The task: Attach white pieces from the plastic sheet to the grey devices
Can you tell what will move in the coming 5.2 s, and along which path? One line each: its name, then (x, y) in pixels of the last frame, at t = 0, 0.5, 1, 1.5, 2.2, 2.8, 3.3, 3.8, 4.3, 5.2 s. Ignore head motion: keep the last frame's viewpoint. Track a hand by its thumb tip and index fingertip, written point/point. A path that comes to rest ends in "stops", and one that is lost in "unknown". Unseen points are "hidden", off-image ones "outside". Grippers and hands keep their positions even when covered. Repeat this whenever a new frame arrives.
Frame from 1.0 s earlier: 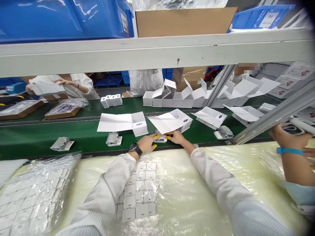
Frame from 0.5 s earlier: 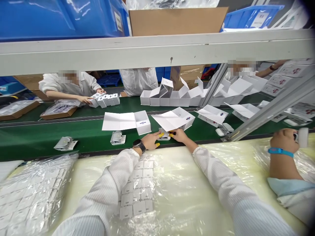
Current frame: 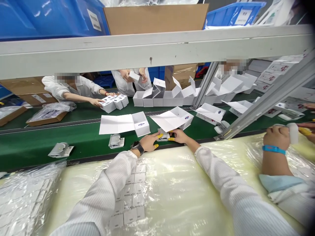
grey device on white base: (165, 136) (173, 133) (178, 136) (178, 136) (178, 136) (178, 136) (178, 136) (178, 136) (178, 136) hidden
grey device on white base: (116, 141) (116, 141) (116, 141) (116, 141) (116, 141) (116, 141) (116, 141) (167, 132) (173, 133) (180, 141)
small white square piece: hidden hidden hidden hidden hidden hidden (166, 152) (173, 133) hidden hidden
left hand: (157, 145)/(164, 134) (165, 145)/(170, 134) (166, 145)/(171, 135) (130, 178)/(131, 170) (120, 195)/(117, 176) (125, 186)/(124, 172) (161, 155)/(163, 158) (164, 139)/(167, 132) (169, 138)/(172, 132) (113, 179)/(116, 170)
right hand: (168, 140)/(168, 135) (174, 138)/(174, 135) (183, 134)/(184, 134) (139, 169)/(138, 168) (120, 187)/(121, 185) (133, 180)/(138, 175) (168, 158)/(166, 150) (219, 146)/(212, 142) (177, 135)/(177, 134) (153, 180)/(152, 177)

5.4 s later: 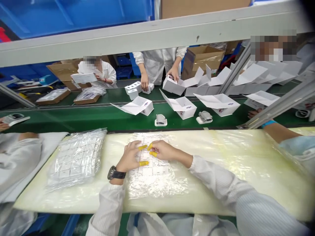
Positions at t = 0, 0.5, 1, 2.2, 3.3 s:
grey device on white base: (160, 120) (160, 120) (160, 120) (191, 115) (210, 114)
small white square piece: hidden (149, 153) (173, 136) (190, 120) hidden
left hand: (147, 162)/(146, 146) (147, 164)/(146, 147) (171, 139)/(171, 140) (185, 122)/(188, 116) (149, 135)/(150, 132)
right hand: (153, 154)/(151, 153) (149, 158)/(152, 155) (177, 139)/(174, 134) (191, 123)/(191, 122) (182, 140)/(179, 138)

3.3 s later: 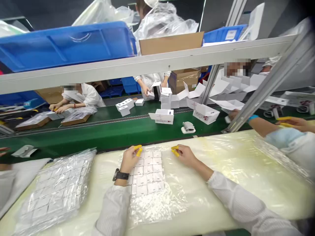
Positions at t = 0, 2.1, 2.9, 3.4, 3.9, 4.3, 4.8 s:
right hand: (173, 150)/(171, 149) (159, 152)/(158, 153) (159, 153)/(161, 155) (159, 152)/(158, 151) (142, 171)/(139, 159) (140, 171)/(139, 166) (141, 170)/(141, 167)

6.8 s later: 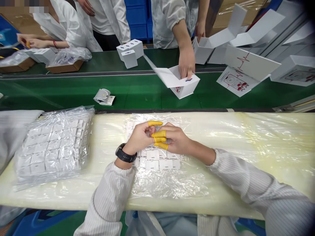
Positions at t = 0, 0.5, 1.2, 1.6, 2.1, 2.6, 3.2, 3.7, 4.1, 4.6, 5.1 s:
grey device on white base: (104, 97) (104, 97) (104, 97) (104, 97) (104, 97) (104, 97) (104, 97) (104, 97) (175, 90) (184, 88) (218, 76)
small white square piece: hidden hidden hidden hidden hidden (147, 143) (168, 131) (178, 113) (171, 98) hidden hidden
left hand: (164, 139)/(162, 125) (163, 138)/(161, 124) (162, 134)/(163, 126) (160, 134)/(160, 125) (146, 143)/(156, 141) (147, 145)/(154, 142) (161, 134)/(166, 133) (173, 114)/(179, 114) (164, 99)/(167, 93) (172, 99)/(173, 94) (184, 106)/(187, 102)
right hand: (155, 146)/(153, 140) (158, 150)/(155, 138) (154, 145)/(151, 138) (157, 143)/(154, 136) (152, 159)/(150, 152) (156, 163)/(159, 157) (175, 139)/(171, 126) (184, 120)/(177, 108) (174, 103)/(175, 97) (178, 101)/(180, 100) (189, 98)/(189, 92)

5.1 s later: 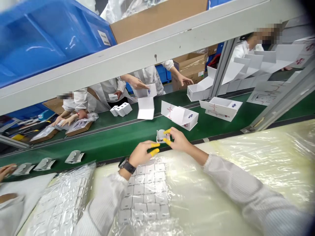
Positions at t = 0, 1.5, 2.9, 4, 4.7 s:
grey device on white base: (162, 136) (238, 118) stops
left hand: (159, 150)/(162, 145) (108, 220)/(118, 200) (112, 213)/(112, 203) (95, 205)/(114, 200) (146, 204)/(151, 194)
right hand: (164, 141)/(164, 135) (116, 204)/(115, 202) (116, 216)/(124, 208) (156, 176)/(156, 174) (154, 199)/(154, 193)

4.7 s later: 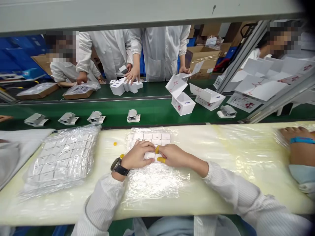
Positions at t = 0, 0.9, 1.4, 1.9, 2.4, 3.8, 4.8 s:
grey device on white base: (133, 116) (133, 116) (150, 114) (155, 115) (160, 116) (188, 115) (188, 115)
small white square piece: (157, 157) (159, 137) (156, 116) (159, 116) hidden hidden hidden
small white square piece: hidden hidden hidden hidden hidden (144, 151) (156, 137)
left hand: (154, 160)/(159, 153) (154, 141)/(159, 141) (146, 112)/(147, 108) (156, 113)/(156, 110) (162, 112)/(162, 110) (144, 166)/(148, 144) (156, 152)/(155, 130)
right hand: (160, 159)/(159, 155) (162, 142)/(158, 134) (158, 119)/(159, 116) (161, 120)/(161, 115) (165, 118)/(165, 115) (151, 157)/(152, 153) (162, 141)/(161, 142)

